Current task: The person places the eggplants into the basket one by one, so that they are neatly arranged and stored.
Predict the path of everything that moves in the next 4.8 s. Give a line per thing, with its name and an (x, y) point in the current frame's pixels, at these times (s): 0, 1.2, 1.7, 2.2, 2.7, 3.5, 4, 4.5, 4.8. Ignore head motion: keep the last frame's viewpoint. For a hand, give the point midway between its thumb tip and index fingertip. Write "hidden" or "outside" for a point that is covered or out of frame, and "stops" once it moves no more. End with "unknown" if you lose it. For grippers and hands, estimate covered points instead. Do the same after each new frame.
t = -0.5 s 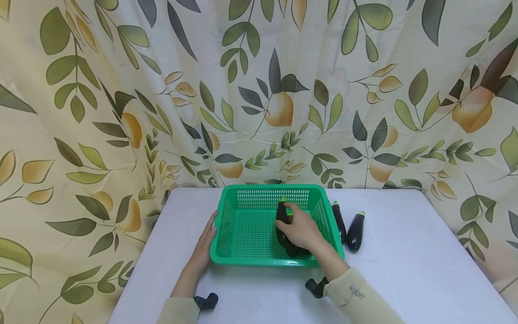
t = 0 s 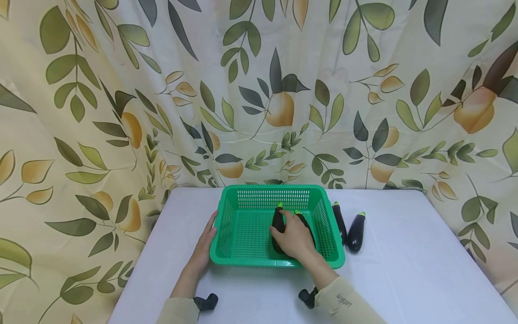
right hand: (285, 217) (275, 227) (276, 230) (278, 233) (278, 232) (284, 226) (297, 221) (314, 214) (325, 211)

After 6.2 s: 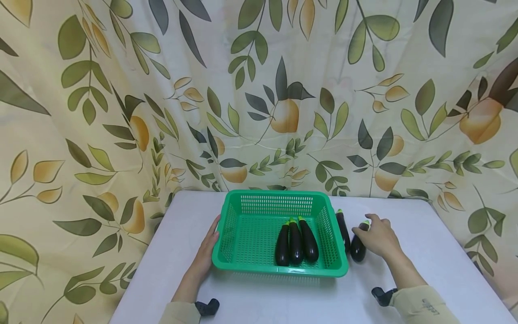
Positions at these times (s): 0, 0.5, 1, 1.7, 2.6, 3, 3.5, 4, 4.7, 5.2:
dark purple eggplant: (359, 241) (359, 241) (357, 239) (359, 238) (358, 234) (356, 229) (354, 222) (343, 217) (327, 219) (318, 220)
right hand: (370, 221) (371, 230) (370, 231) (371, 230) (371, 226) (370, 221) (365, 214) (353, 209) (332, 212) (324, 213)

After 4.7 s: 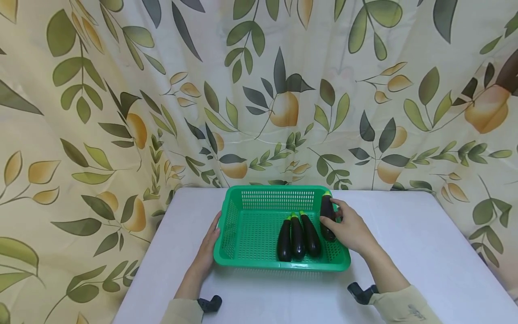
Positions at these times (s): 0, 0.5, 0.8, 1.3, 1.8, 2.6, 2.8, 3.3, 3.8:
dark purple eggplant: (328, 217) (318, 218) (311, 219) (301, 221) (293, 223) (283, 228) (280, 229) (273, 232) (269, 233)
right hand: (334, 207) (325, 208) (318, 209) (308, 211) (300, 213) (289, 218) (286, 219) (279, 223) (275, 224)

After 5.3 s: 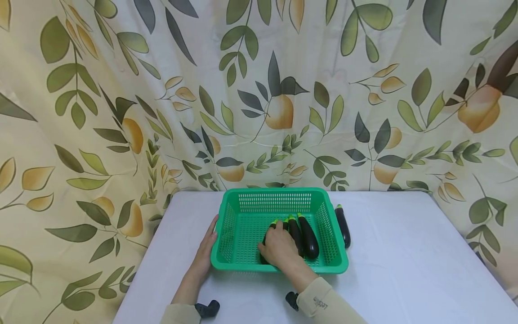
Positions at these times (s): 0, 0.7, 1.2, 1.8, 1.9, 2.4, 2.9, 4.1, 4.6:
right hand: (275, 238) (273, 232) (275, 224) (295, 214) (300, 212) (325, 206) (341, 203) (353, 220) (353, 222)

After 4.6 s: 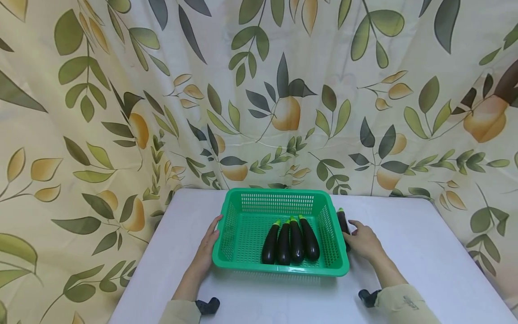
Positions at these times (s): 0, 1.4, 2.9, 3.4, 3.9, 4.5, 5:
dark purple eggplant: (344, 229) (347, 226) (347, 214) (333, 211) (318, 215) (300, 219) (286, 223)
right hand: (355, 226) (357, 223) (354, 208) (341, 205) (324, 210) (307, 214) (292, 216)

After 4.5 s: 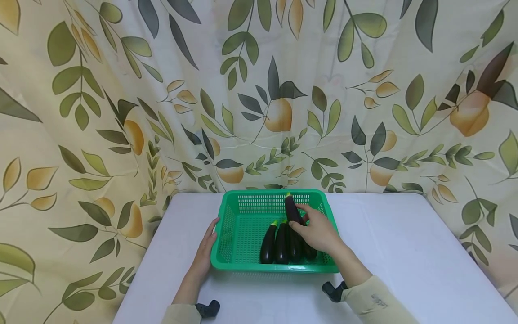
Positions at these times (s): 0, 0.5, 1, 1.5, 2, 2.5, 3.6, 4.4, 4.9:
dark purple eggplant: (294, 217) (280, 221) (272, 225) (265, 229) (259, 233) (254, 233) (252, 240) stops
right hand: (302, 213) (287, 215) (278, 219) (268, 223) (261, 229) (257, 231) (255, 236) (269, 230) (290, 222)

